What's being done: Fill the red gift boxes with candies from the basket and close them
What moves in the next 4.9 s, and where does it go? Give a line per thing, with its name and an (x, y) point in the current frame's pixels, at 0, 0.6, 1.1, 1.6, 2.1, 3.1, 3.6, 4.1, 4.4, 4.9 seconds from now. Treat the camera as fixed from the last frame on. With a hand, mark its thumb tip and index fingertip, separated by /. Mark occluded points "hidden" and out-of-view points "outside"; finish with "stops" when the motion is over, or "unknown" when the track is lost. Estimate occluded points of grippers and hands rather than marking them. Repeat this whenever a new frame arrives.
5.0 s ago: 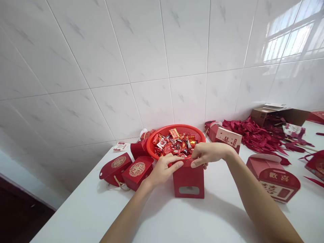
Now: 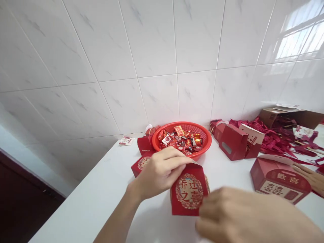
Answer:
red gift box with twine handle: (189, 191) (193, 183) (186, 182) (183, 181) (183, 184) (187, 186) (186, 185) (189, 182) stops
left hand: (182, 162)/(195, 164) (191, 180)/(193, 192) (179, 172)/(184, 181) (180, 172)/(178, 174) (169, 174)/(182, 164) (190, 193)/(180, 169) (190, 200)/(177, 168) (188, 186)/(181, 165) (182, 148)/(177, 143) (182, 157)/(182, 148)
right hand: (211, 233)/(206, 236) (192, 166)/(188, 165) (184, 175)/(182, 164) (186, 183)/(182, 167) (193, 181)/(183, 164) (198, 199)/(203, 178) (200, 198)/(199, 178) (197, 172)/(201, 162) (193, 139)/(195, 136) (188, 152)/(188, 141)

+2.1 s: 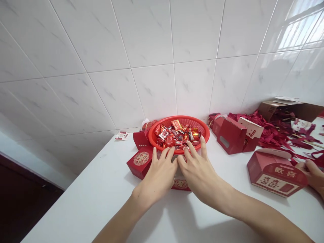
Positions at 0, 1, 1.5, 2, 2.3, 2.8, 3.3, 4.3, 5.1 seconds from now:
handful of wrapped candies: hidden hidden hidden hidden hidden hidden hidden (186, 142) (187, 132)
left hand: (165, 170)/(179, 159) (186, 188)/(177, 164) (186, 195)/(173, 163) (184, 182)/(178, 160) (178, 143)/(174, 138) (179, 151)/(179, 142) (182, 148)/(183, 140) (182, 150)/(180, 146) (185, 137)/(182, 134)
right hand: (189, 176)/(179, 159) (194, 194)/(200, 173) (197, 192)/(196, 172) (193, 167)/(197, 157) (190, 133)/(192, 130) (185, 146)/(185, 135) (186, 148)/(183, 134) (186, 150)/(184, 142) (185, 134)/(191, 137)

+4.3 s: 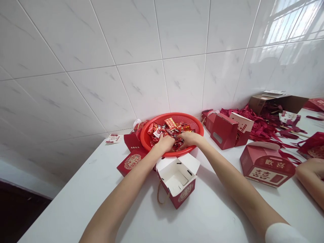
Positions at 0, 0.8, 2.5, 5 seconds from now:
handful of wrapped candies: (179, 142) (179, 132) (260, 93) hidden
left hand: (176, 150)/(174, 146) (179, 136)/(175, 133) (179, 141)/(178, 140) unknown
right hand: (180, 150)/(178, 141) (178, 134)/(183, 136) (213, 91)/(207, 94) unknown

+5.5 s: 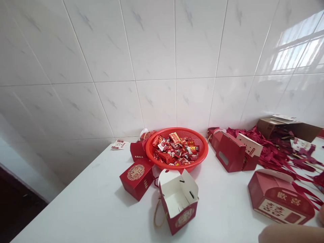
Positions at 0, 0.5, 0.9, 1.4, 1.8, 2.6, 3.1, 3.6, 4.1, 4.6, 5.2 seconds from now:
handful of wrapped candies: hidden (216, 125) (185, 141) (184, 142) (185, 141) (188, 143) (186, 144) (184, 147) (186, 144) (190, 143) (191, 142)

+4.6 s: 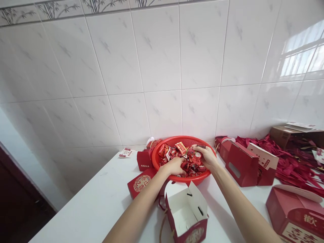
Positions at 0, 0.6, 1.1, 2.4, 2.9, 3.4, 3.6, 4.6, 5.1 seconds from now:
red gift box with twine handle: (186, 214) (186, 214) (186, 214) (186, 214) (186, 236) (185, 234) (185, 235) (201, 227) (257, 200)
handful of wrapped candies: (198, 153) (199, 152) (200, 149) (183, 227) (183, 227) hidden hidden hidden hidden
left hand: (188, 167)/(187, 163) (186, 154)/(184, 154) (175, 155)/(181, 155) (168, 198)/(172, 200) (170, 225)/(175, 200) (175, 214)/(173, 202) (184, 223)/(173, 217) (201, 213)/(200, 204) (192, 226)/(194, 205)
right hand: (192, 148)/(193, 147) (192, 148)/(193, 147) (194, 145)/(195, 144) (174, 172)/(181, 185) (205, 226)/(197, 208) (192, 229)/(195, 208) (191, 230)/(196, 209) (199, 223)/(198, 199) (250, 185)/(256, 183)

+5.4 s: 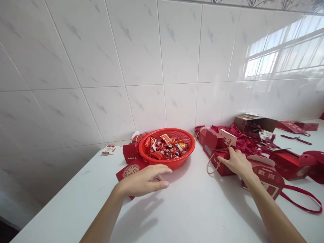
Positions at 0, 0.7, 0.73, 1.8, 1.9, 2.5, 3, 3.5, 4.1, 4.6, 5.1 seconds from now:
red gift box with red cord handle: (131, 173) (134, 180) (134, 180) (168, 193) (168, 194) (171, 187) (174, 188) (173, 186) (171, 191) (165, 200) (171, 193)
left hand: (169, 182)/(172, 173) (141, 181)/(138, 158) (141, 182)/(139, 160) (177, 192)/(184, 167) (178, 190)/(182, 164) (173, 173)/(169, 180) (163, 183)/(157, 192) (165, 181)/(174, 176) (172, 180)/(173, 170) (171, 213)/(166, 192) (173, 193)/(174, 177)
right hand: (220, 154)/(227, 153) (192, 168)/(193, 152) (191, 169)/(191, 153) (179, 185)/(172, 174) (179, 188)/(172, 172) (183, 183)/(176, 170) (183, 183)/(181, 172) (182, 185)/(179, 175) (183, 187)/(176, 178) (177, 207)/(174, 189) (182, 185)/(181, 173)

